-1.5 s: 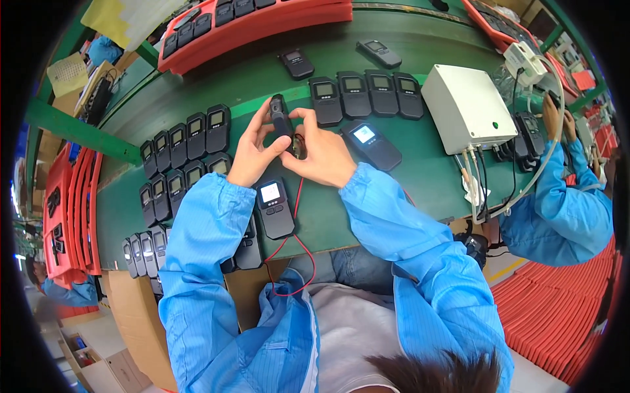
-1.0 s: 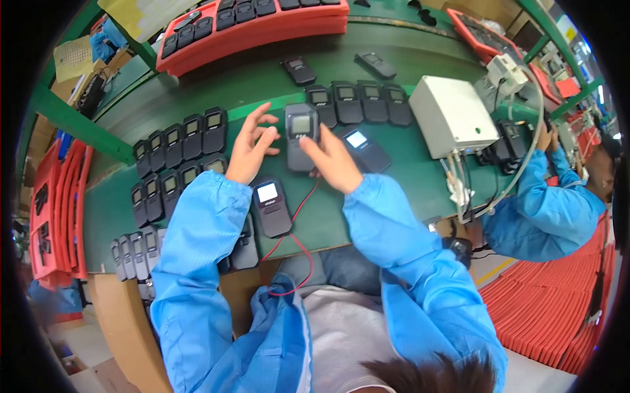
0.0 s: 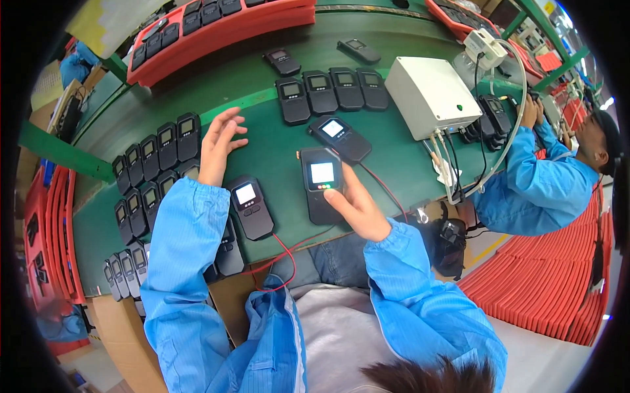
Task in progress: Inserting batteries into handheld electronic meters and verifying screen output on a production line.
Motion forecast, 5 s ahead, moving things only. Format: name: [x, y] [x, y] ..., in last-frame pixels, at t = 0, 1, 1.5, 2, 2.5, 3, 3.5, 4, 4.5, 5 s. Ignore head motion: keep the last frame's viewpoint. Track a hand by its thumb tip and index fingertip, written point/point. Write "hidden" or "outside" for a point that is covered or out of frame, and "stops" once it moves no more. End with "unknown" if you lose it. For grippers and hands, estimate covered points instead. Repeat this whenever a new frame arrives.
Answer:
black handheld meter: [122, 174] [122, 174] [122, 174] [117, 170] [141, 150] [150, 143] [152, 138] [151, 140] [153, 141] [153, 151]
black handheld meter: [135, 165] [135, 165] [135, 165] [132, 161] [156, 142] [167, 137] [169, 140] [167, 149] stops
black handheld meter: [150, 156] [150, 156] [150, 156] [150, 156] [178, 135] [190, 134] stops
black handheld meter: [167, 146] [167, 146] [167, 146] [169, 146] [200, 130] [213, 127] stops
black handheld meter: [188, 138] [188, 138] [188, 138] [189, 135] [225, 125] [240, 121] stops
left hand: [232, 122]/[238, 111] [250, 133]/[255, 126] [251, 139]/[252, 125] [148, 164]/[127, 155] [190, 145]/[158, 130] [201, 148]/[170, 132] [171, 148]/[154, 136] [159, 155]/[152, 148] [159, 160]/[151, 150] [159, 166]/[151, 148]
right hand: [327, 192]/[327, 157] [359, 117]/[360, 96] [303, 114]/[309, 84] [287, 136]/[281, 98] [273, 138]/[272, 98] [284, 136]/[286, 93] [291, 151]/[281, 107] [293, 147]/[282, 108] stops

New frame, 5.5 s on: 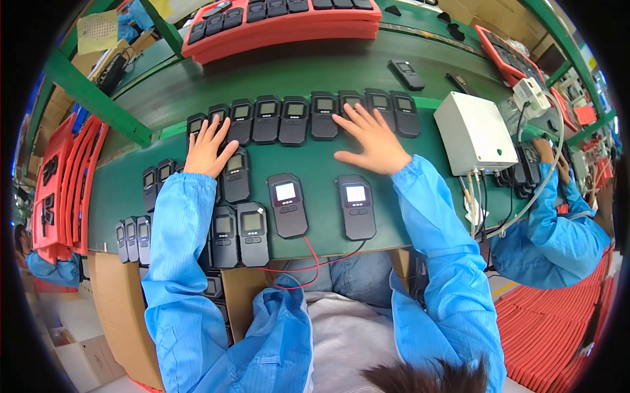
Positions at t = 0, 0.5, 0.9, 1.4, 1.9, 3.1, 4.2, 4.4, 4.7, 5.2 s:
black handheld meter: [387, 159] [387, 159] [387, 159] [387, 159] [387, 159] [367, 95] [408, 60] [334, 55] [353, 60] [353, 60]
black handheld meter: [287, 205] [287, 205] [287, 205] [291, 203] [317, 204] [313, 200] stops
yellow and green wired battery pair: hidden hidden hidden hidden hidden hidden [363, 116] [344, 127] [345, 122] [346, 109]
left hand: [231, 143]/[223, 117] [232, 171]/[239, 136] [237, 224]/[236, 184] [286, 240]/[289, 182] [313, 231]/[320, 181] [298, 155]/[307, 138] [328, 55]/[322, 69] [300, 58]/[288, 61] [252, 82]/[237, 76] [195, 124]/[184, 113]
right hand: [339, 155]/[336, 117] [457, 163]/[450, 139] [448, 241]/[439, 229] [359, 238]/[366, 196] [401, 190]/[416, 156] [374, 92]/[358, 102] [373, 100]/[357, 106] [355, 109]/[340, 118] [355, 109]/[334, 118] [349, 110]/[344, 103]

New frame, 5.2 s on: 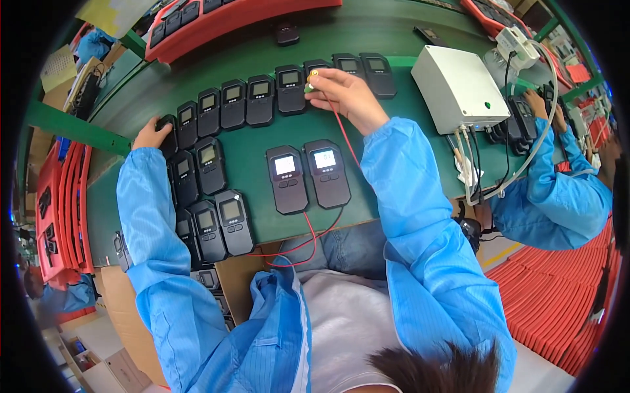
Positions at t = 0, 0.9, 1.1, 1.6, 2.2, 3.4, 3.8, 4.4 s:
black handheld meter: [167, 135] [253, 83] [265, 80] [267, 82] [267, 78] [272, 82] [274, 82] [311, 67]
yellow and green wired battery pair: [311, 81] [298, 90] [293, 93] [290, 99] [290, 97] [292, 98] hidden hidden
left hand: [169, 124]/[157, 115] [263, 97]/[242, 57] [277, 97]/[262, 61] [281, 101]/[263, 59] [281, 101]/[261, 57] [294, 114]/[252, 60] [288, 106]/[251, 60] [288, 177]/[299, 144]
right hand: [313, 80]/[309, 74] [306, 89]/[307, 78] [301, 94]/[303, 82] [297, 103]/[300, 89] [297, 104]/[305, 93] [292, 116]/[300, 94] [289, 108]/[303, 100] [319, 72]/[318, 82]

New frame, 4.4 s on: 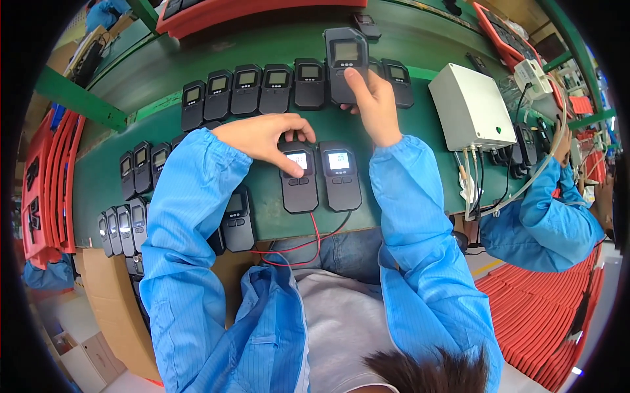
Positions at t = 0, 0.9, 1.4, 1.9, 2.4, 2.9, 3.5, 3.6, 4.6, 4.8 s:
black handheld meter: [298, 178] [292, 153] [292, 155] [293, 155] [294, 155] [294, 154] [270, 84] [268, 84] [268, 24] [274, 34]
black handheld meter: [348, 66] [405, 113] [404, 112] [404, 113] [402, 115] [401, 132] stops
left hand: [299, 174]/[312, 141] [293, 128]/[301, 118] [293, 121]/[304, 120] [293, 122]/[306, 118] [295, 125]/[307, 117] [296, 121]/[309, 115] [267, 62]/[263, 44] [270, 62]/[262, 41] [268, 32]/[255, 5] [266, 46]/[265, 21]
right hand: [347, 72]/[341, 81] [409, 119]/[391, 120] [407, 120]/[389, 118] [408, 121]/[389, 119] [413, 121]/[391, 125] [414, 129]/[418, 124] [296, 103]/[279, 119] [294, 104]/[278, 119] [315, 71]/[302, 85] [318, 73]/[302, 81]

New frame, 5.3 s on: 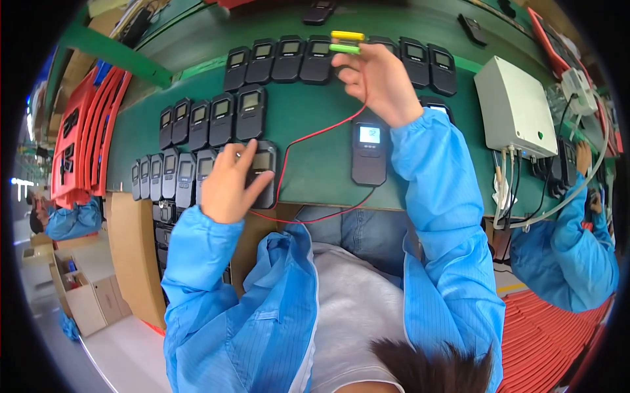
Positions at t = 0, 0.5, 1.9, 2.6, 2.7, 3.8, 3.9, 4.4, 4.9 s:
black handheld meter: [166, 128] [166, 128] [165, 121] [180, 92] stops
black handheld meter: [181, 122] [181, 122] [179, 115] [198, 82] stops
black handheld meter: [199, 125] [199, 125] [200, 123] [218, 81] stops
black handheld meter: [262, 173] [263, 139] [309, 81] [313, 88] [308, 90] [304, 120] stops
black handheld meter: [231, 162] [231, 162] [231, 162] [231, 162] [231, 162] [231, 162] [231, 162] [231, 162] [246, 162]
black handheld meter: [205, 173] [205, 173] [205, 173] [205, 173] [205, 173] [205, 173] [205, 173] [205, 173] [210, 186]
black handheld meter: [186, 180] [186, 180] [186, 180] [186, 180] [186, 180] [186, 180] [186, 180] [203, 125] [209, 121]
black handheld meter: [169, 174] [169, 174] hidden hidden hidden hidden hidden [190, 139] [188, 131]
black handheld meter: [156, 177] [156, 177] hidden hidden hidden hidden hidden [170, 141] [172, 140]
black handheld meter: [145, 177] [145, 177] [145, 177] [145, 177] [145, 177] hidden hidden [153, 144] [158, 139]
black handheld meter: [136, 180] [136, 180] [136, 180] [136, 180] [136, 180] hidden hidden [140, 157] [149, 143]
yellow and green wired battery pair: [345, 42] [336, 51] hidden hidden hidden hidden hidden hidden hidden
left hand: [266, 174]/[257, 149] [274, 159]/[255, 109] [215, 128]/[202, 97] unknown
right hand: [362, 45]/[337, 43] [356, 49]/[330, 51] [312, 97]/[313, 84] [314, 97]/[314, 89] [312, 99]/[312, 90] [236, 205]/[223, 180] [208, 225]/[195, 201] [207, 167]/[204, 141] [225, 216]/[214, 183]

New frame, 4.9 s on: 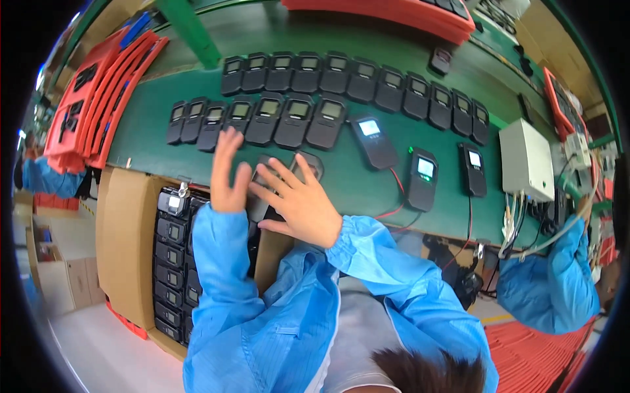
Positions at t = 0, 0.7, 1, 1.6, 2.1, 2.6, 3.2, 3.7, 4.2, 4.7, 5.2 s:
black handheld meter: [422, 180] [413, 176] [420, 171] [426, 85] [411, 32] outside outside hidden hidden hidden hidden
black handheld meter: [306, 169] [316, 187] [314, 192] [314, 192] [314, 192] [314, 192] [314, 192] [314, 192] [314, 177] [302, 147] [329, 149]
black handheld meter: [262, 187] [301, 172] [300, 171] [297, 168] stops
green wired battery pair: hidden hidden hidden hidden [396, 126] [389, 123] [387, 127] [381, 133] [400, 121] [380, 120] [348, 165]
left hand: [249, 166]/[236, 135] [314, 202]/[321, 161] [371, 168]/[383, 148] [412, 96]/[403, 95] [400, 28]/[396, 33] outside outside [335, 102]/[334, 82] [326, 192]/[329, 149] [319, 162]/[292, 112] [353, 173]/[318, 114]
right hand: [263, 222]/[260, 185] [407, 184]/[437, 154] [422, 176]/[429, 157] [434, 88]/[420, 81] [423, 108]/[414, 104] [389, 124]/[391, 113] [390, 128]/[390, 118] [373, 126]/[377, 119] [393, 143]/[396, 131] [387, 134]/[375, 120] [358, 186]/[363, 160]

